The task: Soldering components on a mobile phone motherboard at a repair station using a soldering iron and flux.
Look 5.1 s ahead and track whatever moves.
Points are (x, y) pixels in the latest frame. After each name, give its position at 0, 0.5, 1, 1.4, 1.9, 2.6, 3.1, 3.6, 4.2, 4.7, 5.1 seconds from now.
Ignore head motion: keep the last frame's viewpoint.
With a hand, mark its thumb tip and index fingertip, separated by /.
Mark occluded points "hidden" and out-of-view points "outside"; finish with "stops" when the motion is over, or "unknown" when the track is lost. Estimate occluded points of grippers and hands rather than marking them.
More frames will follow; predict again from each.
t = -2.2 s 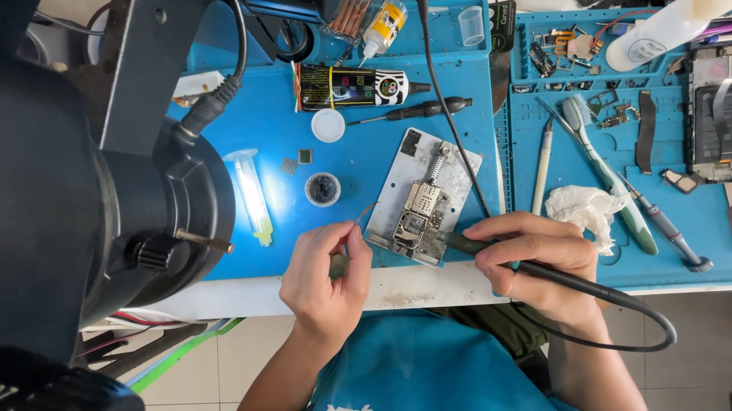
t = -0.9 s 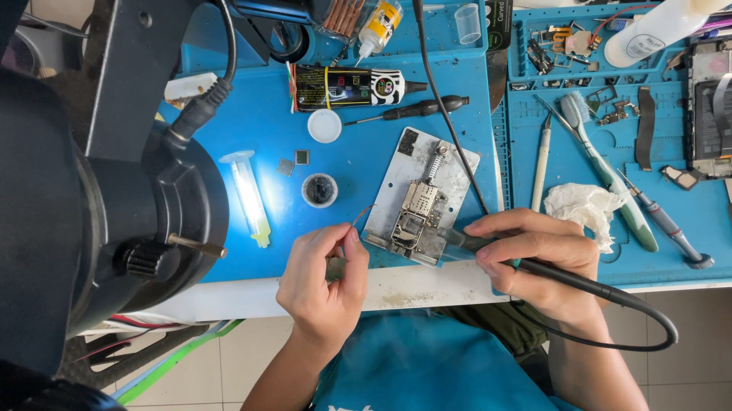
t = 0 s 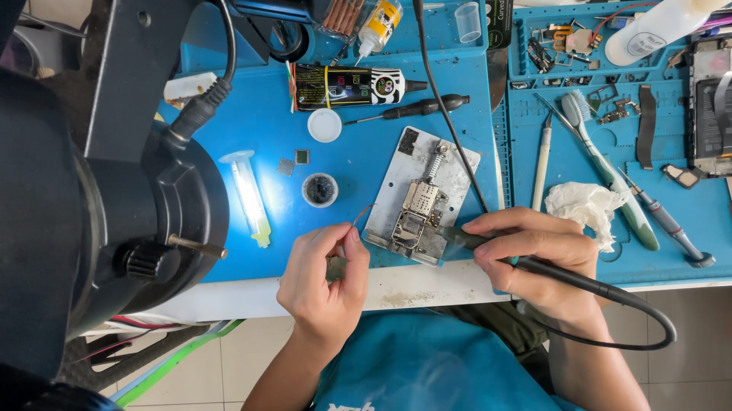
right hand: (479, 257)/(479, 257) (479, 260)/(478, 258) (483, 264)/(479, 263) (482, 261)/(482, 260) (485, 266)/(481, 266) (487, 266)/(485, 265) (489, 269)/(482, 264) (489, 271)/(481, 267) (489, 270)/(482, 266) (485, 269)/(476, 266) (486, 264)/(483, 264)

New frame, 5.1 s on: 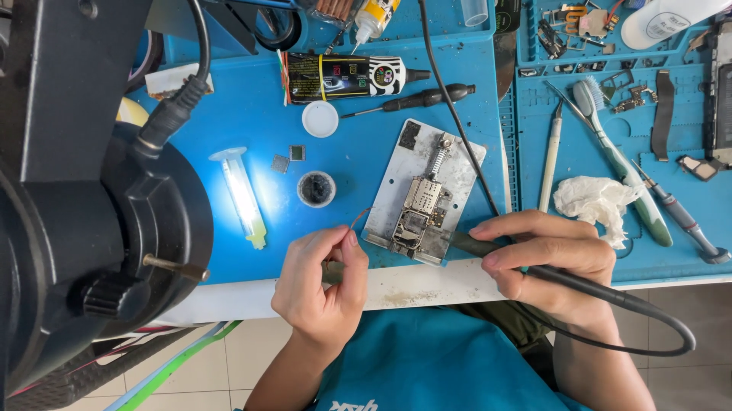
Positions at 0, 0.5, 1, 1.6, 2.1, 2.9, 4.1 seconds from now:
soldering iron with green grip: (526, 269) (521, 270) (526, 268) (565, 283) (537, 277) (528, 268) (523, 269)
green spool of copper solder wick: (333, 272) (332, 272) (333, 273) (371, 292) (391, 283) stops
left hand: (346, 233)/(346, 232) (346, 233)/(345, 232) (347, 235)/(345, 232) (393, 255)/(388, 253) (406, 257)/(400, 261) stops
right hand: (491, 268)/(488, 268) (487, 266)/(483, 264) (491, 264)/(488, 264) (525, 278)/(530, 278) (497, 275)/(510, 265) (487, 268)/(499, 259) (484, 269)/(493, 257)

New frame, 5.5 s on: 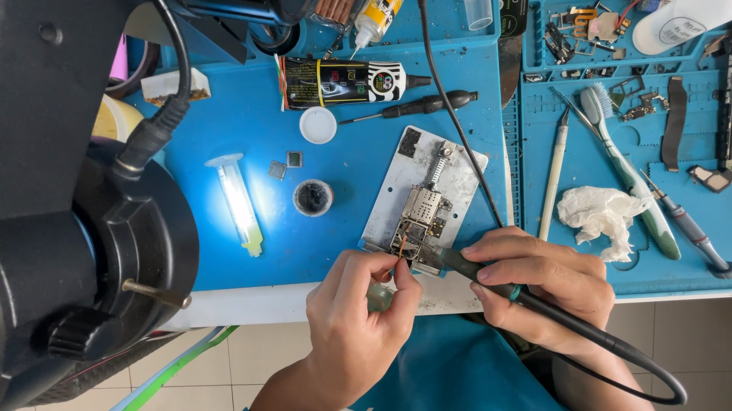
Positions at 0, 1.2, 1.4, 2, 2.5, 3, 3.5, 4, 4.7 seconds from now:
left hand: (403, 267)/(391, 271) (398, 265)/(393, 271) (401, 263)/(393, 269) (407, 263)/(396, 259) (404, 263)/(397, 261) (402, 263)/(397, 265) (405, 260)/(397, 259) stops

